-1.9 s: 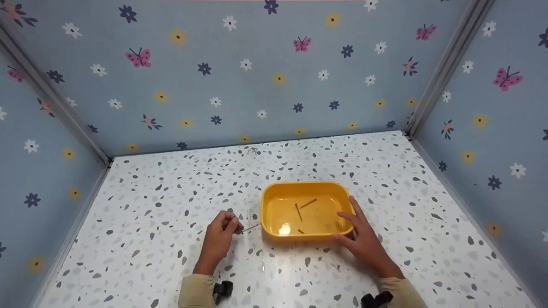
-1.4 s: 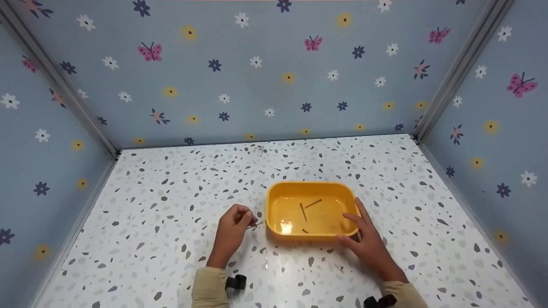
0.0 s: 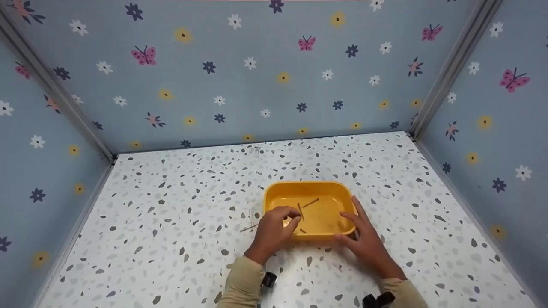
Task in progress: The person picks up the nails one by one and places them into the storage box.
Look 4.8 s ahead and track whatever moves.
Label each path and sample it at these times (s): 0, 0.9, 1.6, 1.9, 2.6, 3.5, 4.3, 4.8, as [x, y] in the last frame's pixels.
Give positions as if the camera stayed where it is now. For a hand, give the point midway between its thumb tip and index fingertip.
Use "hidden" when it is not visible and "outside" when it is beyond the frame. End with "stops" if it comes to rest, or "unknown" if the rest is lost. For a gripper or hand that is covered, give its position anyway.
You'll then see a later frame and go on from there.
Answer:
yellow plastic storage box: [309, 210] [309, 210] [309, 210] [309, 210] [309, 210] [320, 207] stops
thin metal nail: [293, 218] [306, 224] [312, 227] hidden hidden hidden hidden hidden
left hand: [295, 213] [306, 220] [313, 221] [312, 221] [280, 207] [248, 217] [249, 219] [254, 224]

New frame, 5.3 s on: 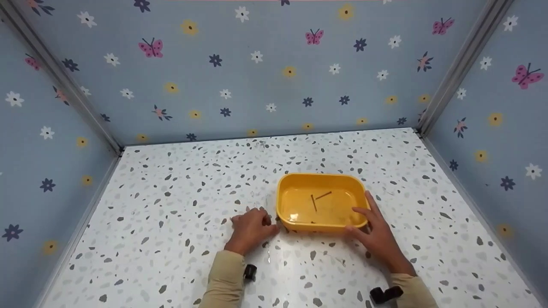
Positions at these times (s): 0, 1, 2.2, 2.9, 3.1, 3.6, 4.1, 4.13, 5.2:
thin metal nail: hidden hidden [270, 215] [266, 209] [264, 211] [267, 206] [271, 204] [271, 204] [285, 199]
left hand: [269, 222] [276, 218] [259, 211] [257, 207] [257, 206] [258, 198] [260, 197] [260, 197] [271, 190]

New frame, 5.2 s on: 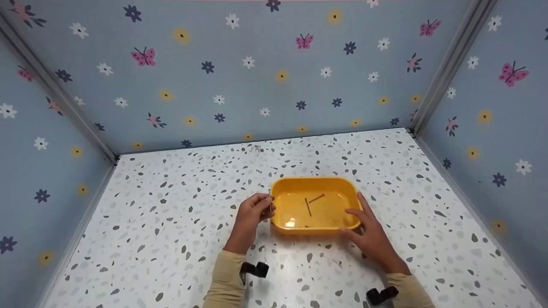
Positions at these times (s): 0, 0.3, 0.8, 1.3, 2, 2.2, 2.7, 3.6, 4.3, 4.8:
thin metal nail: [271, 201] [275, 201] [282, 199] [290, 200] [300, 203] [302, 206] [303, 207] [314, 212] [314, 220] [308, 222]
left hand: [266, 194] [271, 196] [278, 195] [286, 196] [295, 200] [297, 203] [298, 204] [309, 208] [308, 212] [255, 199]

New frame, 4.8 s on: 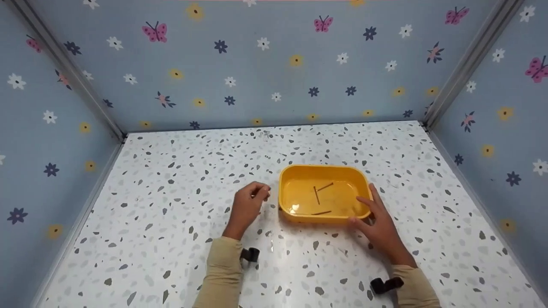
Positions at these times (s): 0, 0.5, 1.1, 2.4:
yellow plastic storage box: [325, 194] [325, 194] [325, 193] [311, 186]
left hand: [264, 185] [251, 197] [247, 201] [254, 235]
right hand: [347, 204] [352, 198] [352, 198] [338, 190]

